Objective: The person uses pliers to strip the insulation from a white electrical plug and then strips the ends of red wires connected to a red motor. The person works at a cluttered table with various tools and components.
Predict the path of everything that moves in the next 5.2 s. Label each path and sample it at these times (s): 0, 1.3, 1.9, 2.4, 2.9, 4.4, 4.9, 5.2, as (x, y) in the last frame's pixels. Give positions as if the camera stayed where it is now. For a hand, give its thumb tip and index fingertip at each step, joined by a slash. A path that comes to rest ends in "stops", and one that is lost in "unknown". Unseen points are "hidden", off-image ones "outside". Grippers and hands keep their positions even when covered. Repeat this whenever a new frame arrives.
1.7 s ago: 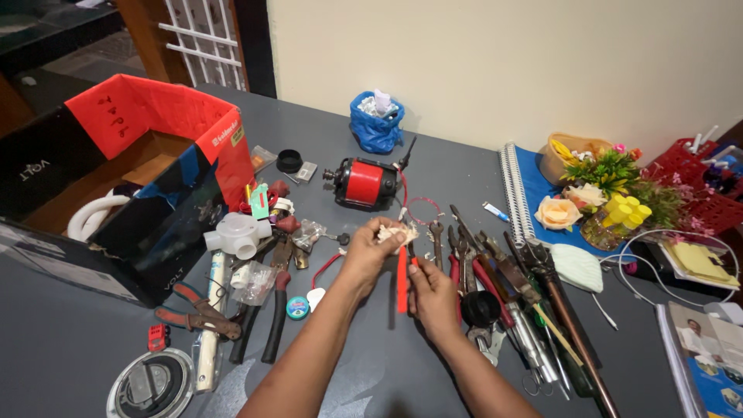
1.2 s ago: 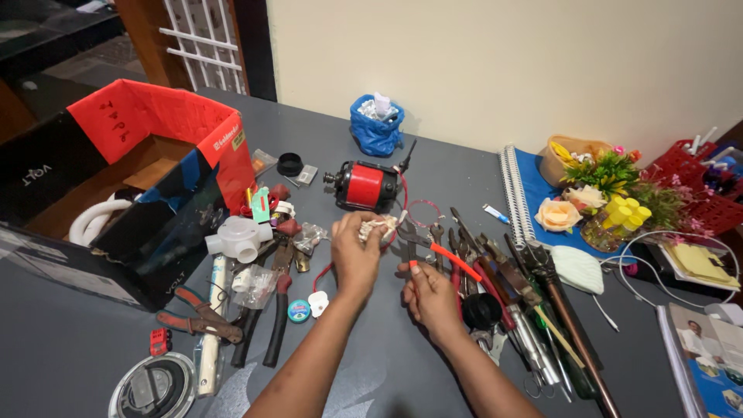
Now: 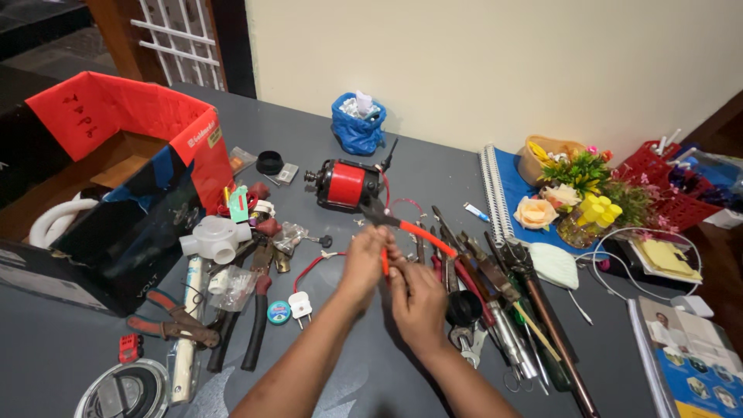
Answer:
orange-handled cutting pliers: (397, 232) (401, 209) (431, 248) (429, 239) (437, 238) (433, 225) (470, 227) (472, 240)
small crumpled white rag: (378, 233) hidden (409, 240) (408, 244) (414, 249) hidden hidden hidden
left hand: (384, 228)/(392, 240) (369, 215)/(368, 248) (420, 256)/(417, 255) (419, 247)/(405, 258) (425, 251)/(409, 255) (395, 233)/(401, 268) (395, 243)/(394, 260) (388, 240)/(391, 255)
right hand: (395, 270)/(395, 264) (411, 260)/(425, 240) (439, 249)/(431, 243) (431, 252)/(422, 250) (443, 246)/(437, 242) (449, 242)/(436, 252) (473, 241)/(481, 247) (479, 253)/(483, 265)

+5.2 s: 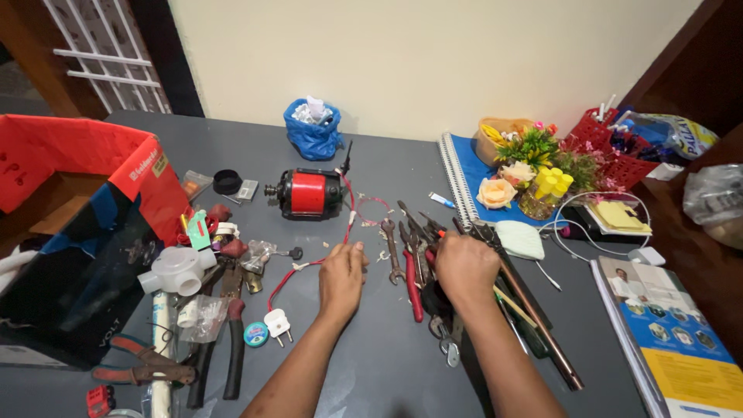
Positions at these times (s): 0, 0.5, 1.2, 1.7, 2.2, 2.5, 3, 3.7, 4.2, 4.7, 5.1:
orange-handled cutting pliers: (439, 230) (453, 243) stops
small crumpled white rag: hidden (351, 249) (343, 249) (342, 250) (341, 251) (340, 250) (342, 250) (343, 249) (361, 261) (369, 261) (356, 273)
small rusty open-ended wrench: (392, 252) (392, 252) (379, 249) (374, 259) (376, 255) (376, 254) hidden hidden hidden hidden hidden
left hand: (358, 243)/(363, 257) (359, 254)/(351, 237) (353, 258)/(338, 234) (353, 258)/(336, 235) (351, 258)/(336, 236) (351, 258)/(336, 236) (354, 258)/(338, 236) (354, 258)/(339, 236) (345, 242)/(364, 239) (370, 265)/(369, 253) (362, 283)/(361, 258)
right hand: (449, 240)/(454, 251) (415, 261)/(414, 256) (390, 276)/(394, 265) (384, 277)/(392, 270) (390, 281)/(392, 276) (390, 278)/(389, 268) (426, 263)/(425, 260) (449, 264)/(446, 266) (364, 272)/(372, 255) (375, 270)/(385, 259) (357, 299)/(350, 285)

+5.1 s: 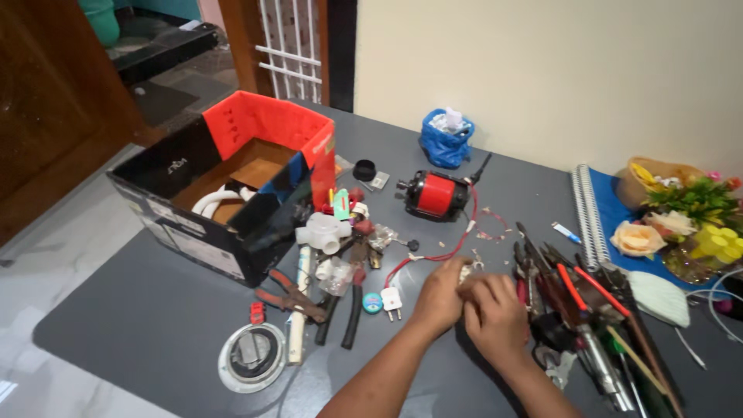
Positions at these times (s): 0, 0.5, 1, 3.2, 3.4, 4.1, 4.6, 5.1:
small crumpled white rag: (467, 274) (450, 274) (448, 274) (419, 255) (416, 247) (436, 255) (433, 250) (463, 266)
rusty pliers with maroon and black handles: (355, 279) (355, 279) (333, 281) (439, 245) (460, 272) (473, 293) (467, 290) (465, 289)
left hand: (467, 285)/(470, 261) (442, 273)/(448, 260) (438, 272)/(446, 261) (416, 261)/(412, 243) (421, 249)/(407, 230) (435, 255)/(434, 237) (433, 260)/(433, 238) (454, 275)/(466, 267)
right hand: (468, 297)/(464, 282) (341, 295)/(345, 285) (325, 290)/(348, 283) (440, 283)/(439, 260) (468, 310)/(478, 289) (487, 329)/(491, 303) (475, 323)/(487, 306) (462, 329)/(478, 325)

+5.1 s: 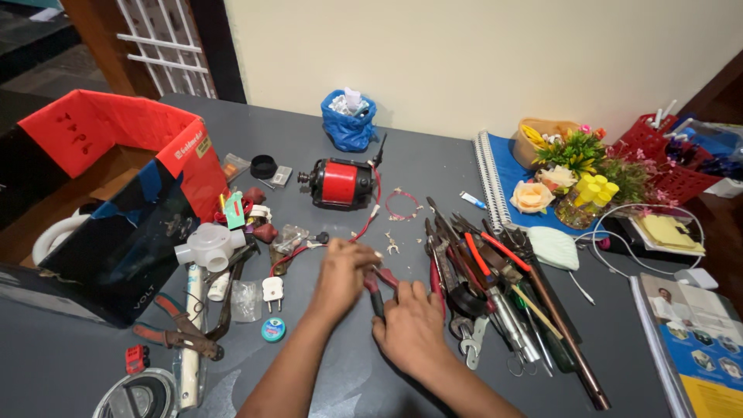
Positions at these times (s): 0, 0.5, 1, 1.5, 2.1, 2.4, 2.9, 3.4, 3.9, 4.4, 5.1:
small crumpled white rag: (374, 257) (350, 238) (332, 239) (358, 252) (340, 250) (365, 252) (364, 252) (324, 242) (379, 275) (328, 245) (366, 255)
left hand: (365, 268)/(376, 257) (353, 258)/(366, 249) (326, 255)/(334, 231) (351, 259)/(363, 247) (334, 258)/(345, 244) (352, 263)/(368, 247) (353, 263)/(365, 251) (330, 253)/(337, 244) (369, 277)/(381, 269) (329, 248)/(328, 236) (358, 255)/(368, 247)
right hand: (376, 322)/(393, 316) (378, 326)/(391, 314) (370, 322)/(390, 290) (381, 312)/(389, 291) (386, 314)/(397, 296) (392, 312)/(401, 299) (396, 307)/(401, 305) (389, 312)/(393, 302) (383, 323)/(397, 295) (375, 323)/(392, 311) (397, 306)/(397, 310)

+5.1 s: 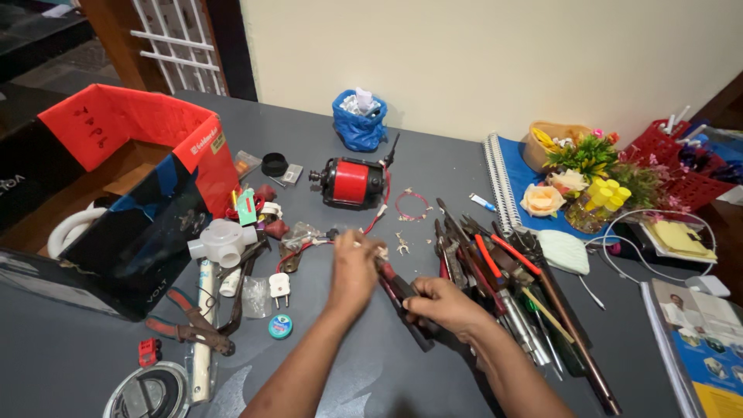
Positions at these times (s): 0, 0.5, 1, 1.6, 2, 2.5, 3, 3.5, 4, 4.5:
small crumpled white rag: (378, 251) (350, 239) (387, 269) (368, 274) (382, 279) (380, 258) (378, 265) (357, 236) (378, 265) (364, 251)
left hand: (371, 251)/(381, 243) (350, 240)/(351, 234) (394, 270)/(391, 264) (367, 276)/(370, 268) (384, 276)/(385, 269) (376, 266)/(388, 262) (369, 264)/(384, 253) (361, 247)/(359, 228) (370, 267)/(383, 243) (362, 256)/(365, 246)
right hand: (408, 303)/(408, 307) (426, 301)/(411, 313) (425, 292)/(412, 295) (425, 292)/(407, 280) (424, 289)/(410, 278) (421, 290)/(414, 282) (417, 289)/(413, 278) stops

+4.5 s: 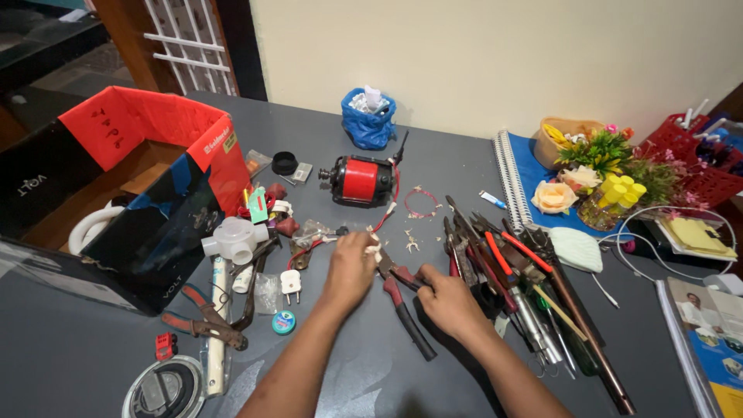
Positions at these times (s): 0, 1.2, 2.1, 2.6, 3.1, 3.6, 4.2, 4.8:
small crumpled white rag: (373, 247) (348, 232) (406, 239) (336, 219) hidden hidden (385, 254) (363, 246)
rusty pliers with maroon and black handles: (397, 282) (402, 272) (403, 257) (404, 268) (417, 283) (412, 280) (401, 281) (402, 281)
left hand: (370, 252)/(374, 243) (343, 238)/(348, 226) (398, 257)/(396, 231) (336, 225)/(337, 213) (398, 275)/(407, 258) (396, 272)/(401, 256) (376, 259)/(383, 247) (354, 249)/(362, 238)
right hand: (424, 286)/(421, 275) (431, 281)/(422, 264) (404, 284)/(415, 271) (407, 307)/(418, 289) (409, 316)/(419, 298) stops

